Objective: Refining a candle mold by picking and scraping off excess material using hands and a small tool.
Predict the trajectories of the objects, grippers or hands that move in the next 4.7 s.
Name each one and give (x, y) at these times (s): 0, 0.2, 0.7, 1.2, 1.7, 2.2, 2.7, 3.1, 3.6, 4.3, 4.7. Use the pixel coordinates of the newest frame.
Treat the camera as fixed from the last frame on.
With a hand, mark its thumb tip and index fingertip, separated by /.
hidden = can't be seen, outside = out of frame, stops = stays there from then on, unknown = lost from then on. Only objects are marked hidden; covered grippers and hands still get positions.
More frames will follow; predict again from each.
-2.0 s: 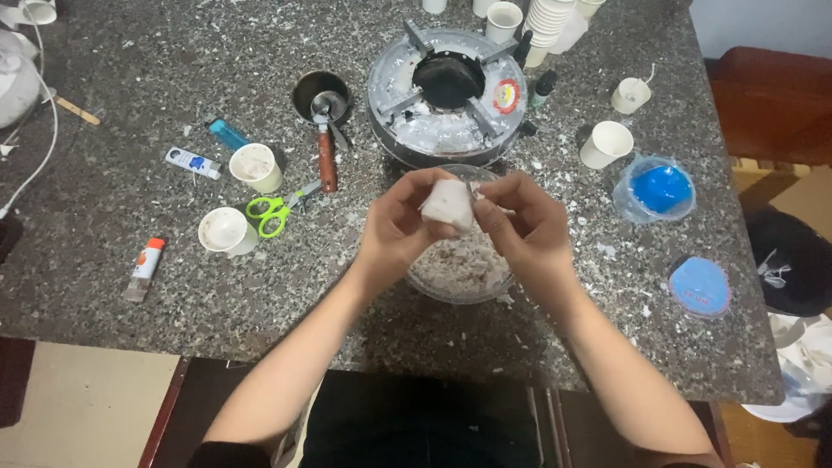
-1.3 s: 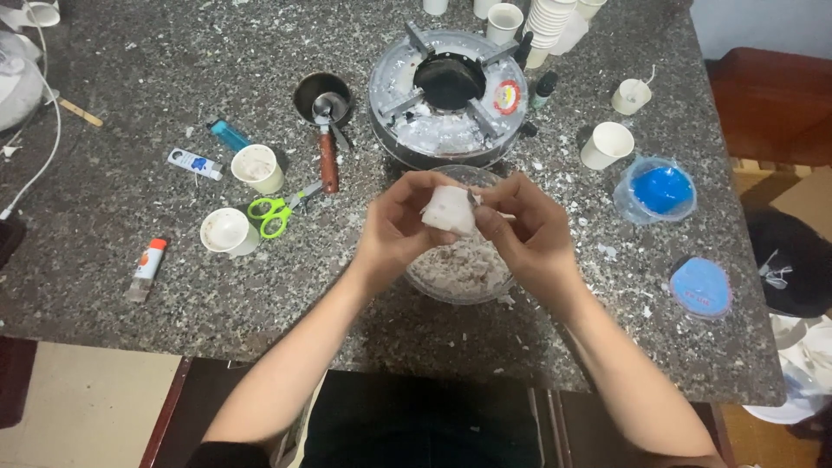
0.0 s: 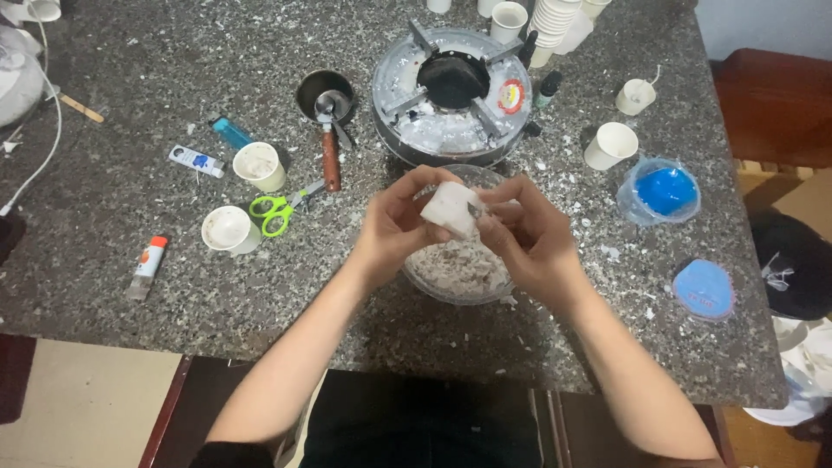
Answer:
white cup-shaped wax candle: (451, 209) (454, 212) (446, 211) (444, 214) (443, 200) (450, 197) (450, 194) (444, 196) stops
small metal scraping blade: (477, 211) (480, 201) (466, 224) (464, 223) (464, 201) (488, 193) (483, 196) (478, 194) (477, 193) (477, 217) (474, 204)
left hand: (459, 232)/(455, 184) (466, 236)/(460, 186) (420, 189)/(467, 169) (420, 186)/(463, 172) (421, 179)/(451, 179) (447, 201)/(463, 177) (465, 223)/(453, 172) (462, 226)/(448, 174) (468, 224)/(452, 167) (463, 215)/(440, 160) (465, 217)/(437, 160)
right hand: (479, 218)/(479, 199) (485, 212)/(478, 200) (470, 232)/(462, 189) (460, 231)/(460, 203) (468, 207)/(460, 190) (483, 194)/(481, 187) (484, 193)/(482, 197) (485, 198)/(478, 204) (478, 200)/(469, 219) (478, 220)/(486, 176) (485, 210)/(468, 200)

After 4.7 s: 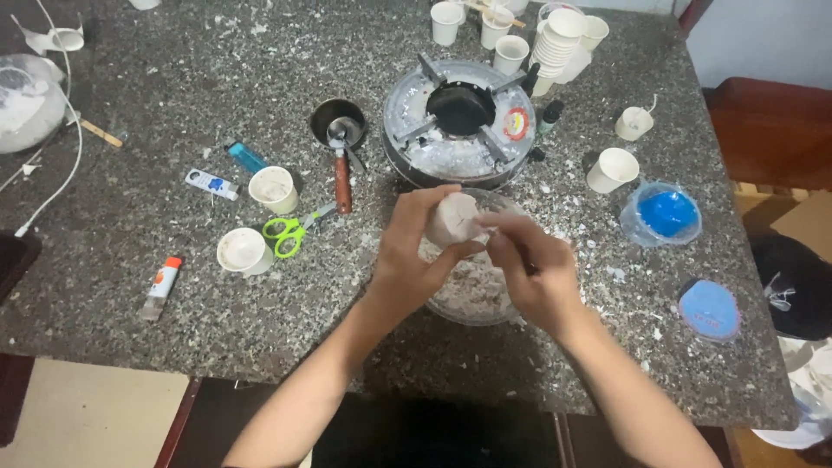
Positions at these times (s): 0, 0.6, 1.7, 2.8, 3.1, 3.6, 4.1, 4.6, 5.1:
white cup-shaped wax candle: (455, 218) (426, 223) (480, 207) (468, 229) (475, 239) (471, 234) (471, 235) (477, 246) (464, 231)
small metal scraping blade: (486, 230) (460, 230) (506, 212) (488, 224) (491, 237) (492, 234) (495, 233) (497, 245) (491, 231)
left hand: (479, 243)/(452, 189) (423, 223)/(434, 204) (462, 198)/(479, 185) (478, 251)/(481, 206) (489, 260)/(492, 213) (487, 260)/(489, 215) (483, 258)/(486, 217) (488, 266)/(489, 230) (476, 258)/(477, 213)
right hand: (498, 236)/(481, 227) (478, 241)/(462, 225) (508, 217)/(495, 193) (496, 236)/(499, 247) (496, 240)/(496, 263) (497, 235)/(494, 252) (500, 238)/(499, 255) (503, 243)/(498, 268) (508, 238)/(500, 233)

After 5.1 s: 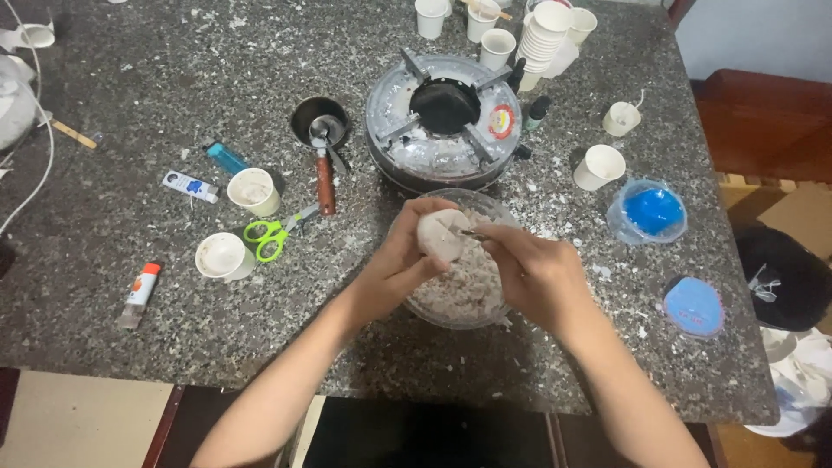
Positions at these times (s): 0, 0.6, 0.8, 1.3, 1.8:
small metal scraping blade: (471, 234) (471, 236) (472, 242) (489, 228) (477, 235)
right hand: (489, 240)/(480, 235) (482, 237)/(475, 237) (489, 251)/(478, 249) (499, 234)/(491, 235) (484, 244)/(479, 256)

